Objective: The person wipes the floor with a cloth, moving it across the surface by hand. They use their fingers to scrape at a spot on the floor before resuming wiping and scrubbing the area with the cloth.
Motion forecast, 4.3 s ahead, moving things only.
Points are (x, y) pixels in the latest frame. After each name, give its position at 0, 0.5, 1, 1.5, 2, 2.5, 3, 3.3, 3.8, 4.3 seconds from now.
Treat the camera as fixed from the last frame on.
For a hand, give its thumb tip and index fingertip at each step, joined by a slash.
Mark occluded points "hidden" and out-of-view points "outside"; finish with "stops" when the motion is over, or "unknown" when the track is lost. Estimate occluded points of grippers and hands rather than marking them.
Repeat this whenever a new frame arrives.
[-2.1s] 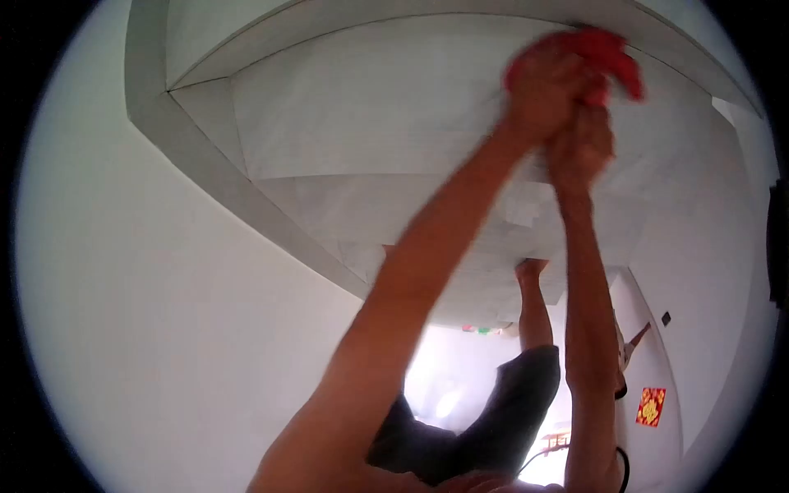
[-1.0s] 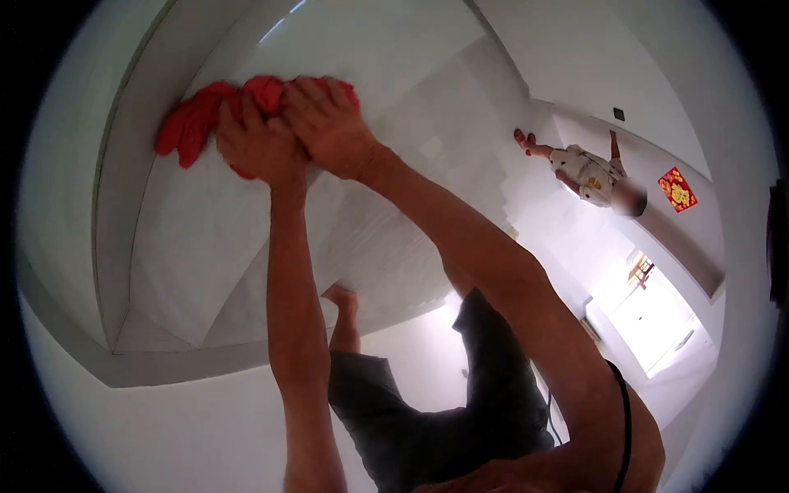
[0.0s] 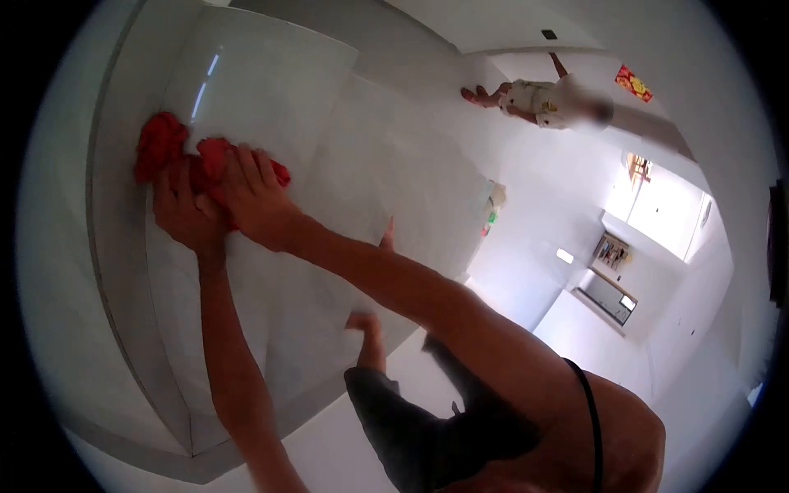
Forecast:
red cloth: (203, 163) (206, 141) (194, 128) (178, 144) hidden (119, 445) (105, 378) (96, 358) (151, 438) (78, 365)
left hand: (191, 177)/(186, 153) (212, 159)/(199, 144) (200, 161)/(194, 136) (184, 177)/(178, 155) unknown
right hand: (232, 209)/(223, 172) (212, 176)/(216, 155) (211, 174)/(205, 151) (203, 183)/(196, 158) unknown

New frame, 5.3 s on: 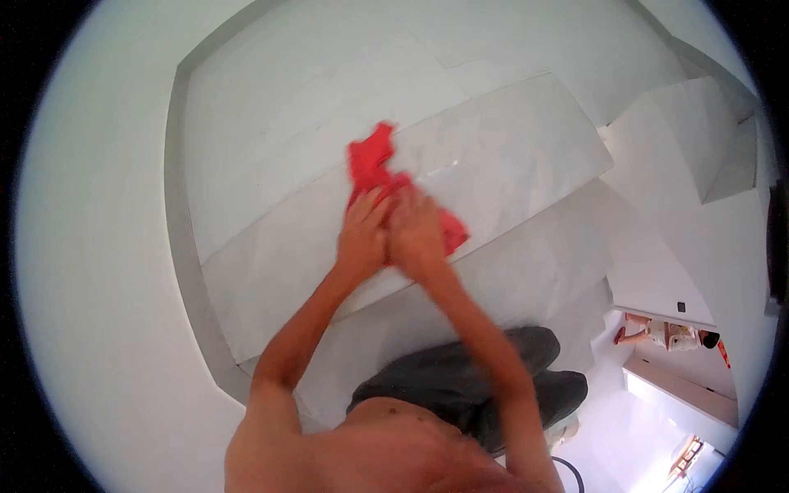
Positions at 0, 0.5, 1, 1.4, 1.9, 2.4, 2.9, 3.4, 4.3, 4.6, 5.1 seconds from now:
red cloth: (388, 182) (292, 267) (469, 162) (379, 213) (228, 342) (220, 298) (397, 165) (303, 251) (306, 275) (446, 203) (465, 213)
left hand: (378, 227)/(385, 200) (296, 295)/(290, 271) (483, 197)/(484, 174) (377, 262)/(377, 233) (230, 361)/(220, 342) (218, 308)/(212, 288) (417, 181)/(416, 166) (320, 292)/(311, 263) (294, 278)/(295, 259) (446, 205)/(446, 189) (447, 208)/(458, 192)
right hand: (395, 224)/(400, 202) (299, 304)/(301, 276) (488, 199)/(492, 178) (390, 256)/(392, 232) (246, 370)/(236, 342) (242, 322)/(231, 300) (414, 218)/(421, 188) (340, 305)/(330, 277) (317, 313)/(316, 291) (442, 251)/(453, 228) (450, 252)/(470, 234)

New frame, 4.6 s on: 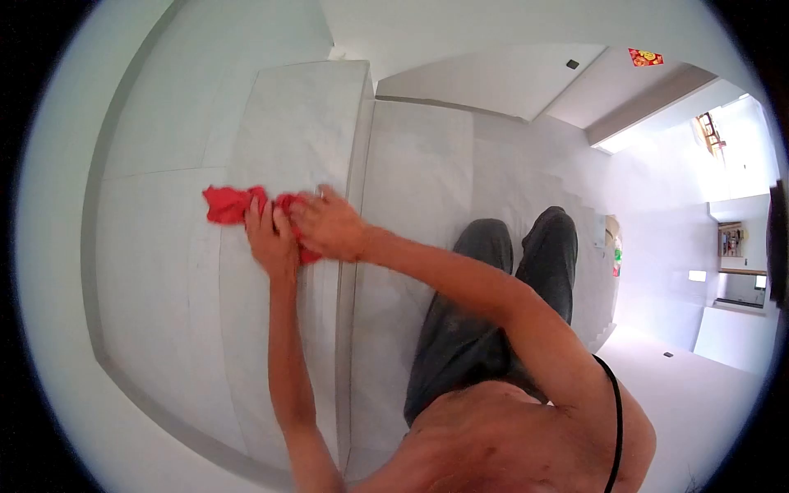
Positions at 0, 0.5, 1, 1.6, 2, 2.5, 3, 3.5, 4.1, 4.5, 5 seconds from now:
red cloth: (274, 210) (291, 200) (278, 232) (231, 284) (225, 282) (231, 298) (232, 303) (231, 300) (219, 215) (202, 132) (199, 378)
left hand: (276, 210)/(269, 201) (279, 211)/(276, 193) (277, 256)/(269, 233) (233, 297)/(226, 290) (229, 308)/(229, 305) (233, 312)/(230, 309) (235, 313)/(232, 310) (234, 315)/(230, 311) (238, 206)/(223, 209) (218, 124)/(215, 125) (219, 392)/(209, 387)
right hand: (305, 239)/(294, 218) (309, 234)/(307, 208) (306, 270)/(293, 240) (263, 304)/(245, 281) (259, 305)/(237, 287) (260, 322)/(243, 301) (268, 331)/(249, 308) (261, 326)/(245, 309) (269, 214)/(248, 208) (226, 125)/(211, 122) (220, 384)/(208, 377)

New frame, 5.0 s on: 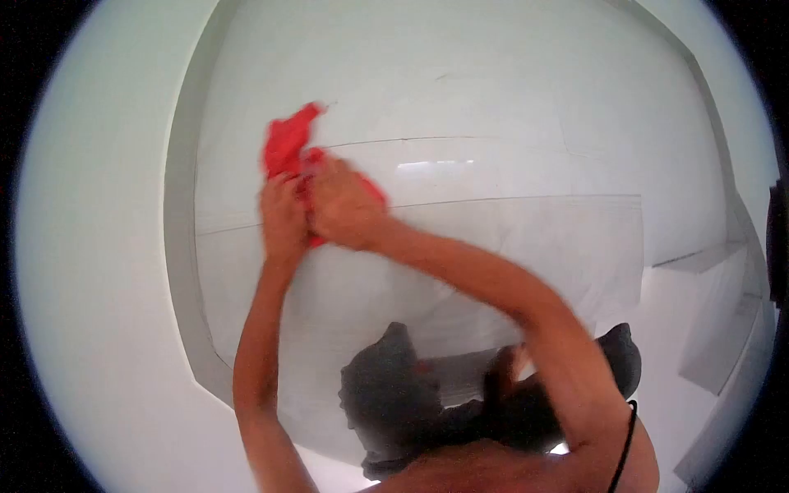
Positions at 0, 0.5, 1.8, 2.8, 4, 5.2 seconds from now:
red cloth: (308, 166) (322, 169) (306, 250) (410, 143) (403, 244) (442, 229)
left hand: (297, 198)/(297, 180) (320, 172)/(316, 161) (287, 259)/(279, 247) (390, 150)/(389, 141) (355, 241)/(350, 222) (410, 275)/(393, 245)
right hand: (319, 209)/(317, 183) (342, 195)/(339, 178) (328, 277)/(321, 251) (420, 181)/(422, 156) (474, 188)/(492, 179) (527, 104)/(528, 105)

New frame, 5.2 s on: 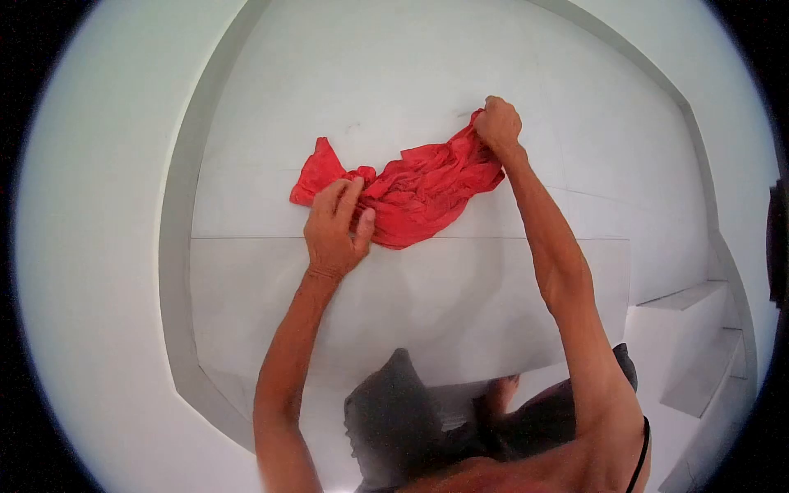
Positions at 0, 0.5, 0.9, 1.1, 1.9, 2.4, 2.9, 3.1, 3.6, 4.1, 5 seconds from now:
red cloth: (401, 191) (405, 188) (400, 186) (401, 186) (409, 184) (402, 219) (415, 213) (407, 211) (404, 207) (406, 212) (419, 201)
left hand: (368, 208)/(359, 180) (365, 209)/(366, 189) (370, 207)/(370, 189) (372, 205)/(371, 190) (377, 202)/(372, 203) (361, 190)/(358, 191) (350, 196)/(345, 177) (350, 194)/(342, 174) (352, 187)/(342, 167) (349, 192)/(341, 170) (504, 169)/(495, 176)
right hand: (483, 112)/(485, 113) (471, 121)/(478, 123) (473, 125)/(477, 126) (462, 129)/(466, 131) (481, 122)/(481, 126) (444, 203)/(443, 190) (477, 187)/(481, 187) (488, 186)/(492, 185) (494, 189)/(492, 191) (495, 190)/(496, 191) (505, 158)/(511, 167)

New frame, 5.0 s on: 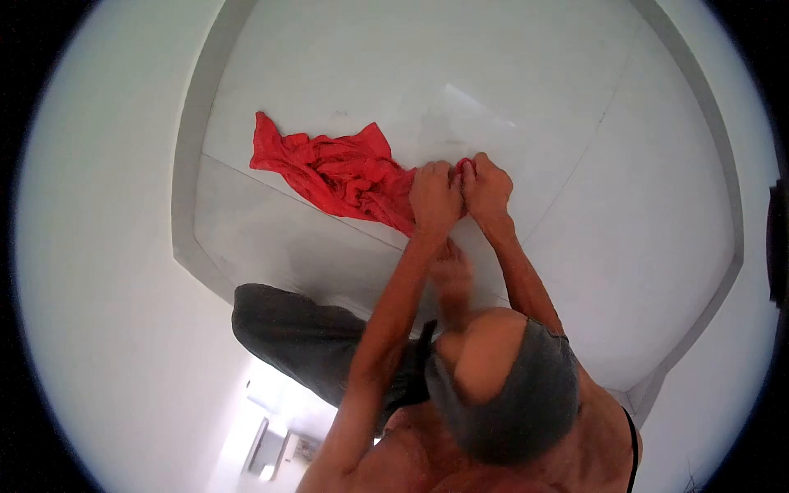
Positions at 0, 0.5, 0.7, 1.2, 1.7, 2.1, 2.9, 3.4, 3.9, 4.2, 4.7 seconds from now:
red cloth: (351, 175) (352, 171) (342, 167) (334, 164) (351, 173) (344, 167) (341, 175) (337, 176) (336, 181) (356, 182) (307, 202)
left hand: (458, 173)/(447, 173) (446, 154)/(436, 162) (431, 137)/(423, 145) (418, 132)/(413, 139) (437, 155)/(430, 161) (425, 140)/(420, 148) (408, 153)/(401, 160) (392, 149)/(388, 156) (393, 152)/(391, 160) (439, 161)/(430, 168) (330, 189)/(326, 196)
right hand: (467, 160)/(473, 170) (451, 146)/(462, 152) (437, 127)/(448, 135) (422, 118)/(435, 123) (443, 142)/(452, 149) (431, 127)/(442, 131) (409, 142)/(420, 147) (397, 139)/(408, 141) (404, 143)/(414, 147) (449, 153)/(458, 156) (393, 178)/(401, 182)

